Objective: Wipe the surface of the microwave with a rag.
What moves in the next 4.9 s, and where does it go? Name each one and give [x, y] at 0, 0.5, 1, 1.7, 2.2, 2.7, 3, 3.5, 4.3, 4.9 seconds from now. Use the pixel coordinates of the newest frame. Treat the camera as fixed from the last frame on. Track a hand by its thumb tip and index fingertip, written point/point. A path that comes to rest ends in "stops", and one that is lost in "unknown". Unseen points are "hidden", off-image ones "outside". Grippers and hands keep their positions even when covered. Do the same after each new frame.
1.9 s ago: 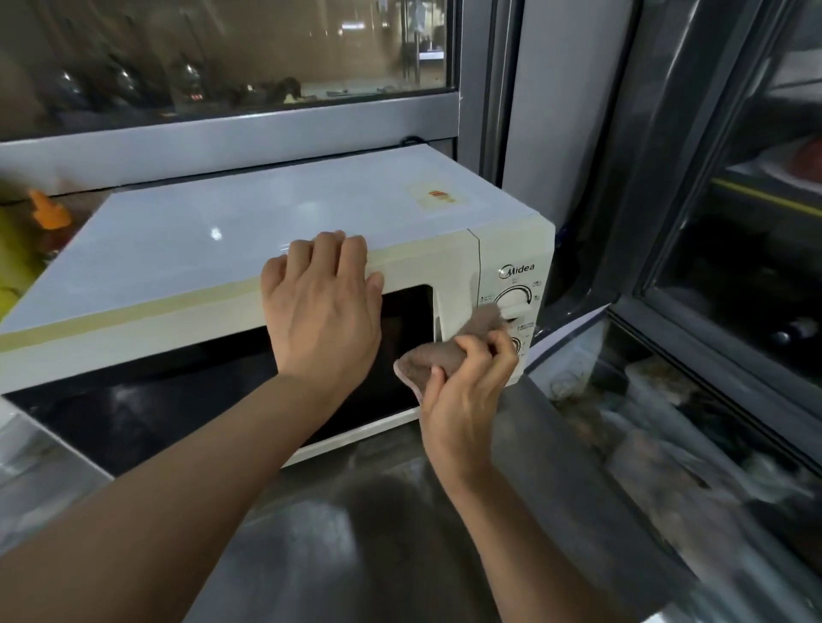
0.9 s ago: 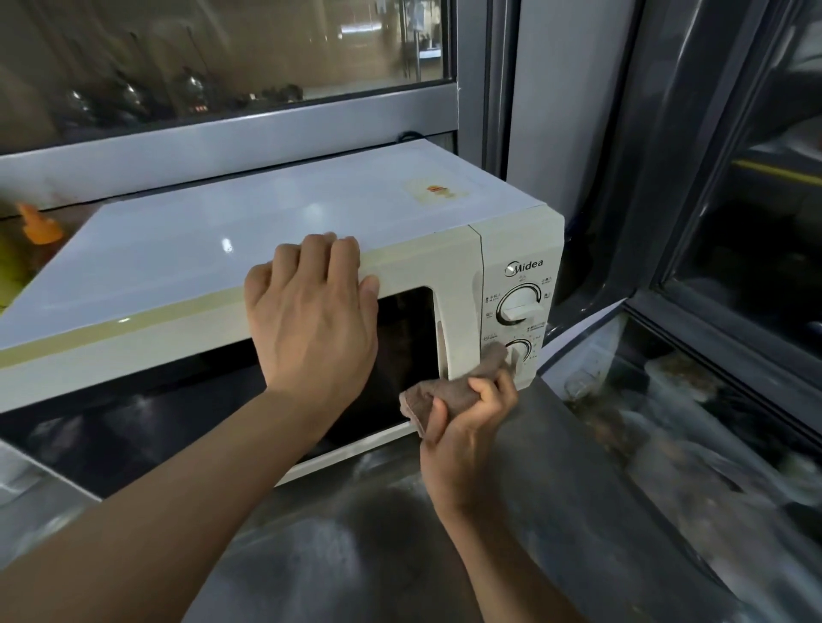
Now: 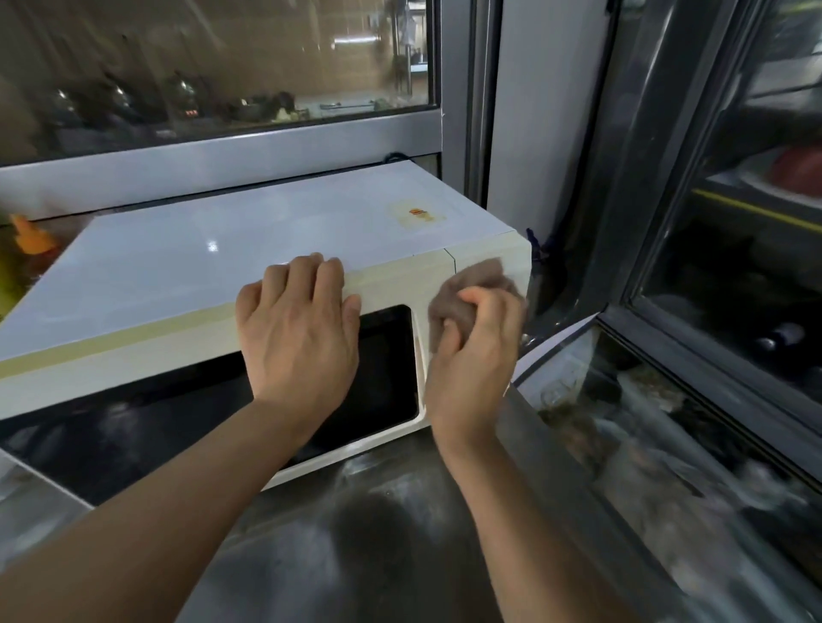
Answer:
brown-gray rag: [465, 293] [501, 331] [478, 360] [477, 364] [479, 373] [478, 376] [511, 354] [488, 412] [456, 407] [488, 416]
right hand: [451, 323]/[464, 292] [515, 308]/[528, 299] [472, 355]/[485, 341] [475, 366]/[478, 349] [468, 400]/[464, 397] [468, 392]/[466, 378] [515, 357]/[524, 337] [506, 404]/[508, 393] [473, 381]/[485, 386] [500, 398]/[507, 392]

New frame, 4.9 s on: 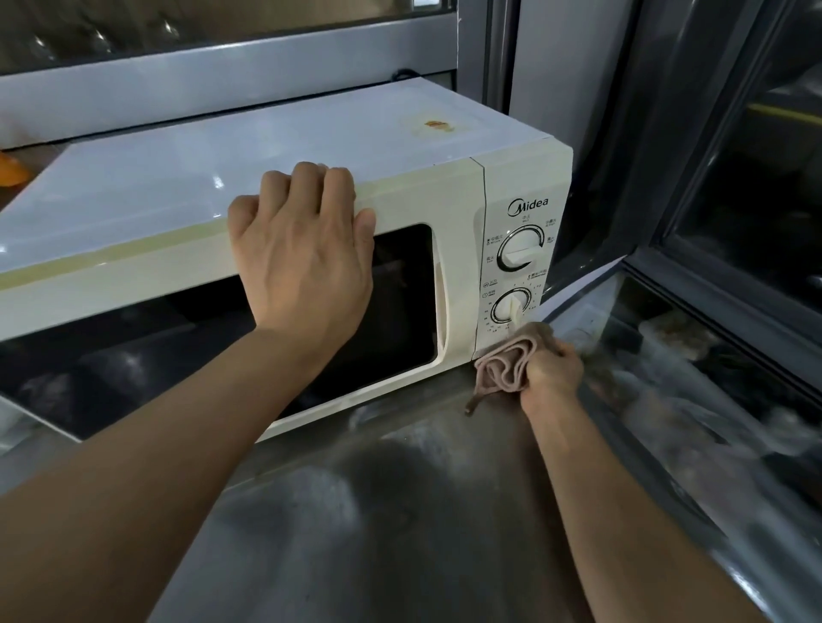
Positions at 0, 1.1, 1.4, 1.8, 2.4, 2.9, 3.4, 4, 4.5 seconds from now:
brown-gray rag: [510, 360] [401, 391] [411, 386] [373, 403] [411, 390] [383, 398] [252, 447] [140, 504] [338, 299]
left hand: [354, 202]/[330, 193] [330, 202]/[322, 152] [111, 286]/[129, 238] [110, 310]/[115, 243] [98, 325]/[81, 222] outside/[29, 259] outside/[19, 257] outside/[10, 252] outside/[61, 256]
right hand: [523, 340]/[530, 335] [410, 366]/[420, 366] [430, 356]/[427, 365] [388, 382]/[389, 374] [425, 365]/[430, 373] [402, 376]/[400, 383] [263, 425]/[277, 435] [172, 470]/[185, 473] [341, 283]/[385, 269]

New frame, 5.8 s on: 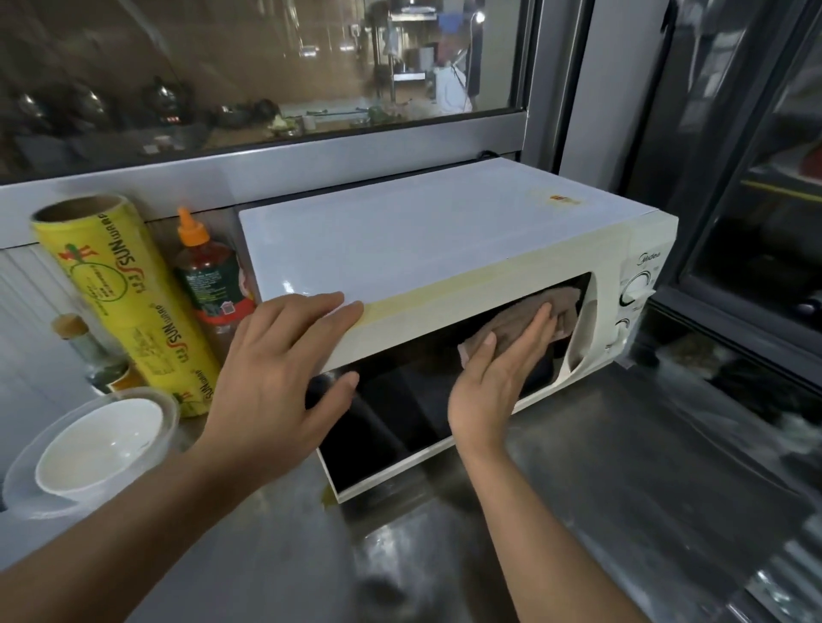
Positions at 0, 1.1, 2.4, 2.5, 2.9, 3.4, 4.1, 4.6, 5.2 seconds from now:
brown-gray rag: [519, 322] [454, 419] [342, 392] [337, 396] [341, 417] [357, 482] [530, 400] [556, 310] [354, 394]
left hand: [351, 366]/[352, 304] [311, 413]/[317, 314] [234, 409]/[301, 315] [236, 405]/[300, 313] [246, 409]/[301, 311] [281, 418]/[305, 313] [312, 414]/[309, 323] [306, 427]/[308, 326] [241, 429]/[300, 313]
right hand: [496, 331]/[547, 302] [426, 425]/[482, 407] [329, 407]/[337, 380] [322, 407]/[329, 384] [319, 434]/[324, 422] [339, 490]/[347, 487] [534, 396]/[530, 387] [545, 311]/[554, 289] [347, 393]/[361, 369]

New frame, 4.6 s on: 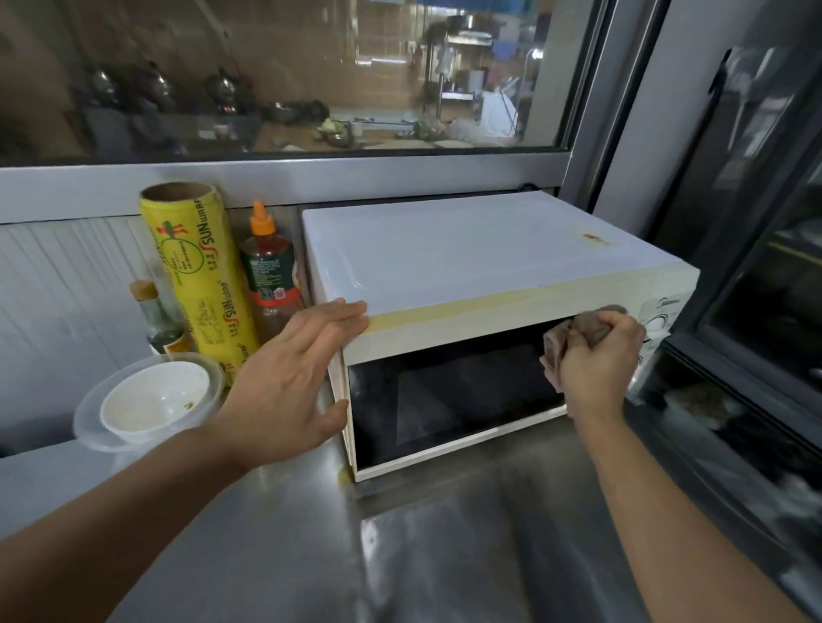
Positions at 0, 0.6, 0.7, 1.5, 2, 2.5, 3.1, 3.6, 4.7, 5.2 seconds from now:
brown-gray rag: [575, 338] [394, 383] [346, 401] [396, 565] outside outside [242, 383] [242, 367] [352, 372] [337, 331]
left hand: [350, 403]/[365, 319] [296, 397]/[364, 307] [287, 395]/[361, 311] outside/[54, 490] outside outside [73, 348]/[133, 278] [195, 277]/[245, 224] [255, 275]/[329, 232] [261, 273]/[335, 235]
right hand: [566, 338]/[576, 319] [388, 381]/[404, 362] [348, 403]/[355, 380] [409, 570]/[381, 517] outside/[253, 620] outside/[10, 590] [240, 419]/[229, 377] [224, 393]/[256, 347] [336, 421]/[330, 369] [315, 375]/[323, 337]

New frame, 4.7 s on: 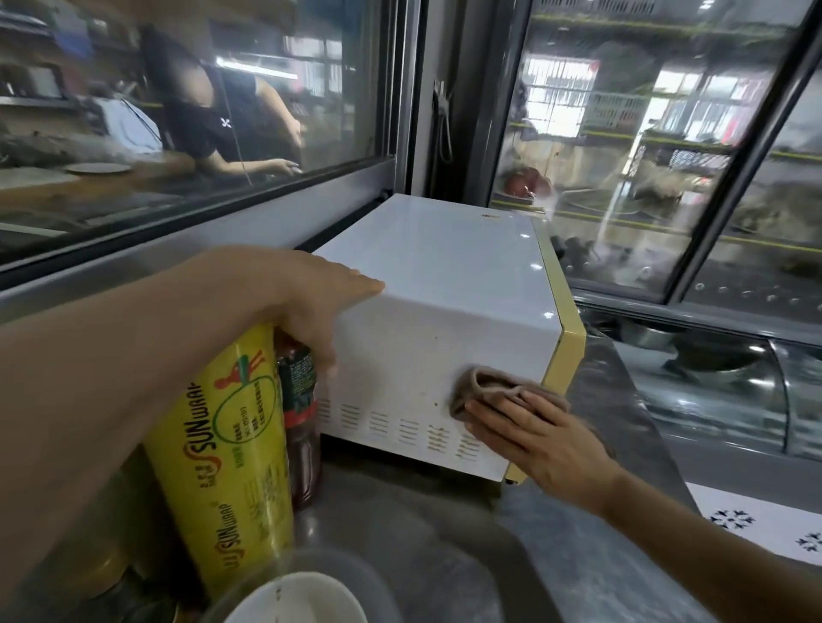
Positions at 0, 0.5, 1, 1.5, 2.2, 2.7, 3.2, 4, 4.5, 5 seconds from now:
brown-gray rag: [495, 392] [422, 379] [388, 328] [361, 311] [372, 391] [366, 411] [420, 429] [493, 413] [487, 442] [413, 431]
left hand: [332, 374]/[384, 276] [322, 371]/[371, 281] [317, 332]/[342, 267] [308, 348]/[342, 270] [296, 358]/[339, 272] [300, 355]/[338, 273] [364, 388]/[397, 282] [363, 386]/[396, 276] unknown
right hand: [515, 441]/[469, 408] [442, 433]/[402, 399] [400, 384]/[368, 345] [377, 373]/[348, 338] [388, 433]/[359, 406] [394, 455]/[366, 432] [457, 471]/[421, 444] [523, 459]/[482, 425] [517, 487]/[473, 460] [426, 471]/[395, 453]

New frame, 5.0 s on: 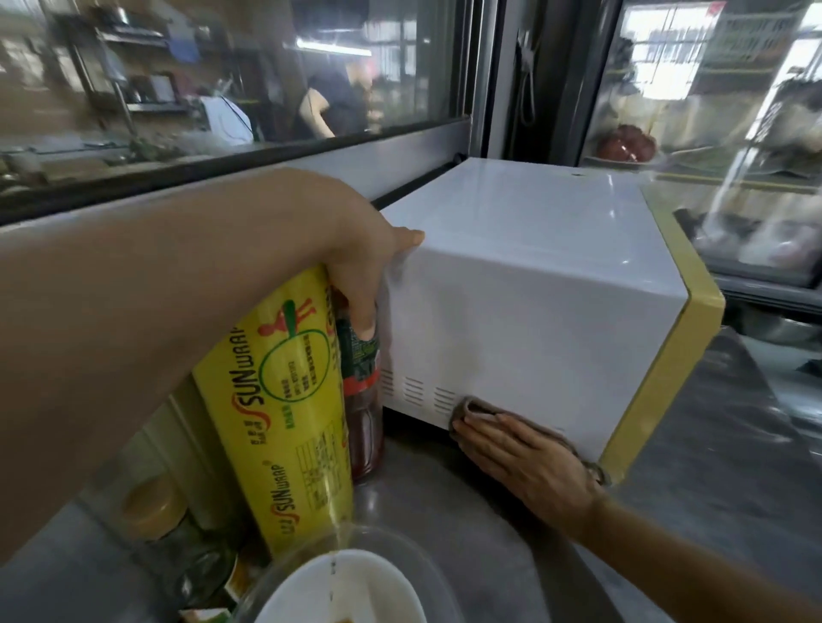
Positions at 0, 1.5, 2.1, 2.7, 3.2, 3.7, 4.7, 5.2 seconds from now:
brown-gray rag: [482, 414] [582, 276] [649, 300] [634, 396] [601, 483] [468, 439] [651, 538] [606, 529]
left hand: [369, 346]/[416, 237] [385, 336]/[407, 236] [472, 335]/[519, 218] [493, 360]/[530, 235] [488, 360]/[530, 235] [440, 331]/[505, 218] [447, 372]/[494, 238] [479, 472]/[496, 336]
right hand: [495, 459]/[461, 435] [601, 322]/[564, 264] [634, 347]/[644, 266] [601, 401]/[693, 360] [591, 464]/[610, 437] [478, 471]/[464, 450] [676, 584]/[662, 517] [586, 534]/[565, 486]

